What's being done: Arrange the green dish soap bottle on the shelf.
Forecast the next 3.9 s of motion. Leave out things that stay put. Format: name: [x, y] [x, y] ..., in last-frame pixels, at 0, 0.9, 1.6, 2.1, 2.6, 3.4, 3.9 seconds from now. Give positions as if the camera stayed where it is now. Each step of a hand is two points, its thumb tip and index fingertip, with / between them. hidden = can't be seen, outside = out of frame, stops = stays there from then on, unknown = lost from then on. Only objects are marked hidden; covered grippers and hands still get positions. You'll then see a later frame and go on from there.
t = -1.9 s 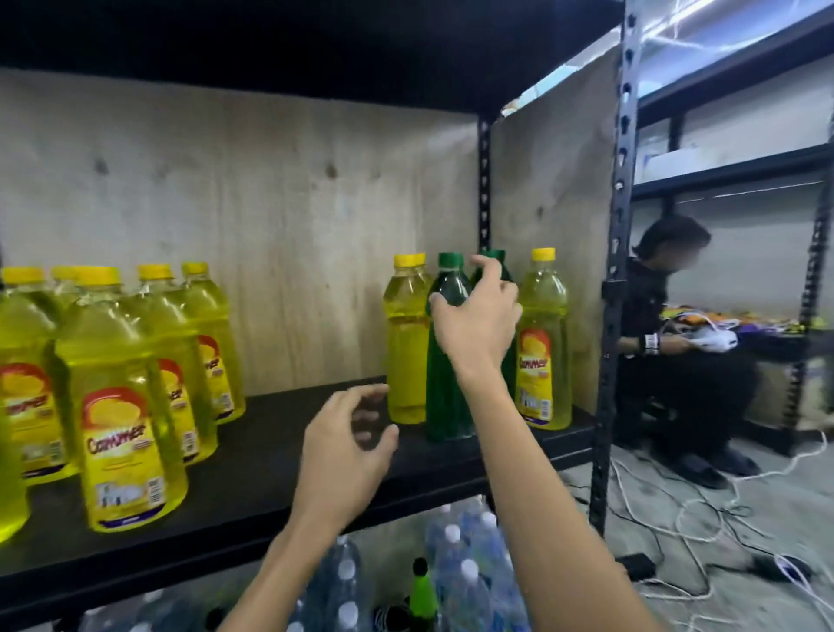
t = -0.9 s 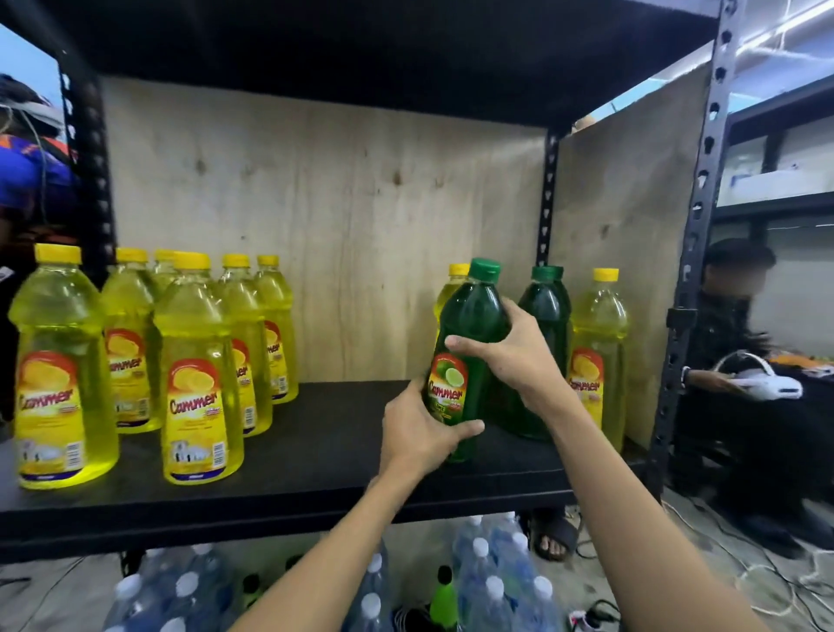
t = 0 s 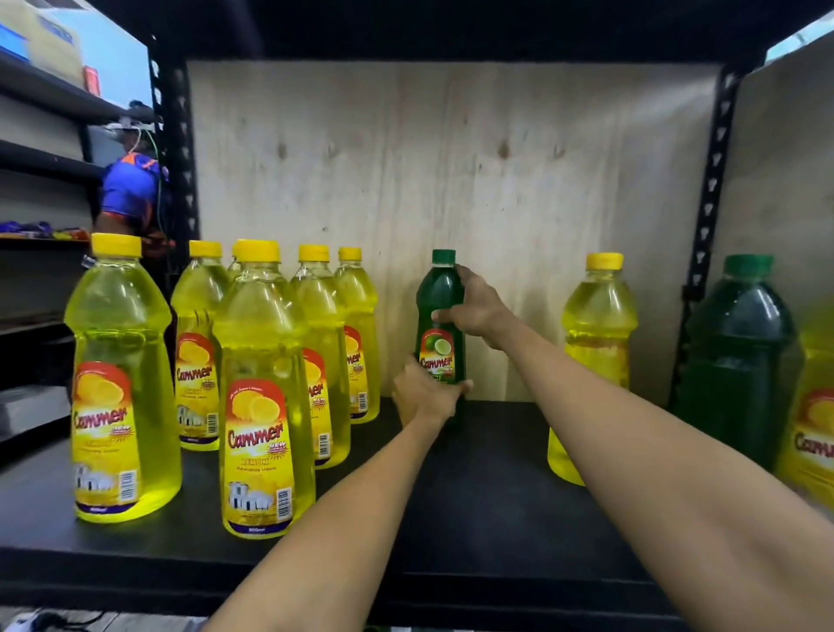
green dish soap bottle: [732, 378] [732, 378] [727, 413] [553, 378] [450, 358] stops
left hand: [472, 379]/[425, 362] [719, 483]/[711, 426] [748, 538]/[662, 396] [615, 475]/[522, 381] [488, 415]/[404, 370] [515, 418]/[473, 356] [727, 426]/[684, 368]
right hand: [436, 320]/[445, 275] [745, 302]/[795, 253] [747, 415]/[779, 306] [573, 346]/[570, 276] [443, 328]/[447, 273] [533, 314]/[526, 285] [701, 293]/[759, 253]

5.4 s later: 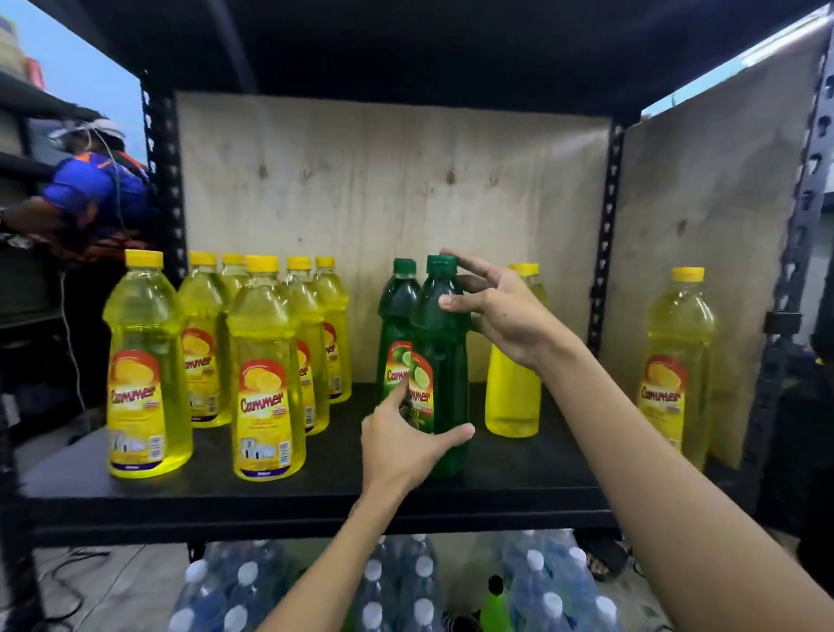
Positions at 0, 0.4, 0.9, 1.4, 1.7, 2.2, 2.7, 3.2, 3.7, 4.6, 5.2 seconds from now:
green dish soap bottle: [439, 369] [407, 370] stops
yellow dish soap bottle: [540, 338] [540, 338] [540, 338] [540, 338] [540, 338] [540, 338] [540, 338] [540, 338] [536, 343] [482, 344] [482, 347]
left hand: [477, 424]/[412, 377] [456, 415]/[373, 379] [492, 419]/[463, 371] [542, 418]/[491, 373] [558, 400]/[489, 372] [521, 407]/[482, 367] [543, 423]/[488, 379] [492, 414]/[481, 379] [494, 376]/[510, 389] [470, 372]/[490, 383] [469, 364]/[470, 367]
right hand: [442, 312]/[441, 260] [394, 312]/[401, 275] [510, 294]/[544, 273] [496, 330]/[535, 311] [496, 335]/[521, 330] [498, 355]/[517, 317] [490, 350]/[525, 311] [554, 357]/[555, 327] [517, 367]/[532, 346] [507, 378]/[508, 375] [520, 385]/[511, 369]

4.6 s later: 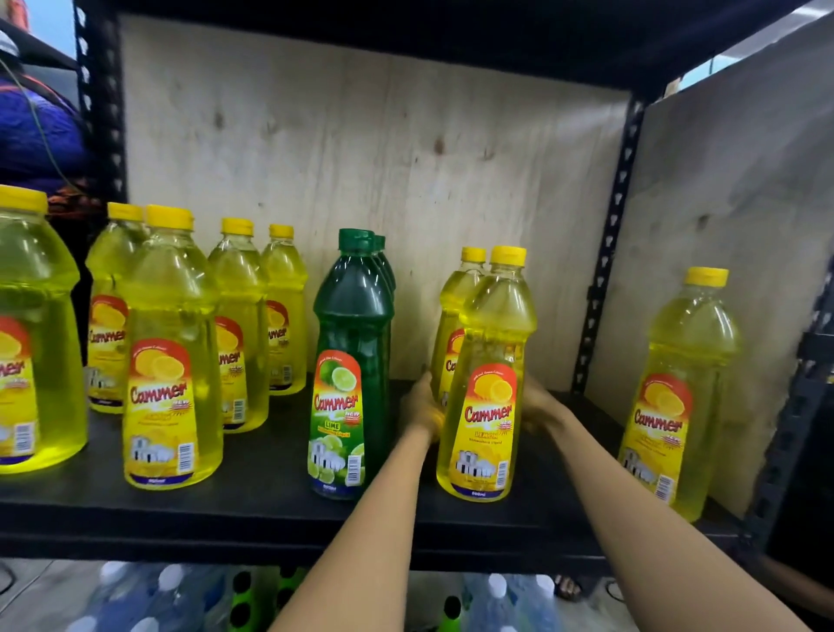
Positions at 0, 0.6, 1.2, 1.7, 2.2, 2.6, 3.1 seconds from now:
yellow dish soap bottle: [679, 397] [679, 397] [681, 398] [613, 355] [549, 301] [511, 294] [469, 300]
left hand: [437, 373]/[458, 388] [432, 364]/[437, 367] [711, 471]/[641, 402] [650, 401]/[605, 386] [598, 316]/[565, 298] [506, 184]/[510, 186] [474, 242]/[468, 240]
right hand: [479, 384]/[481, 380] [491, 394]/[484, 374] [695, 339]/[761, 282] [590, 315]/[620, 273] [555, 277]/[549, 255] [519, 257]/[521, 244] [473, 284]/[473, 265]

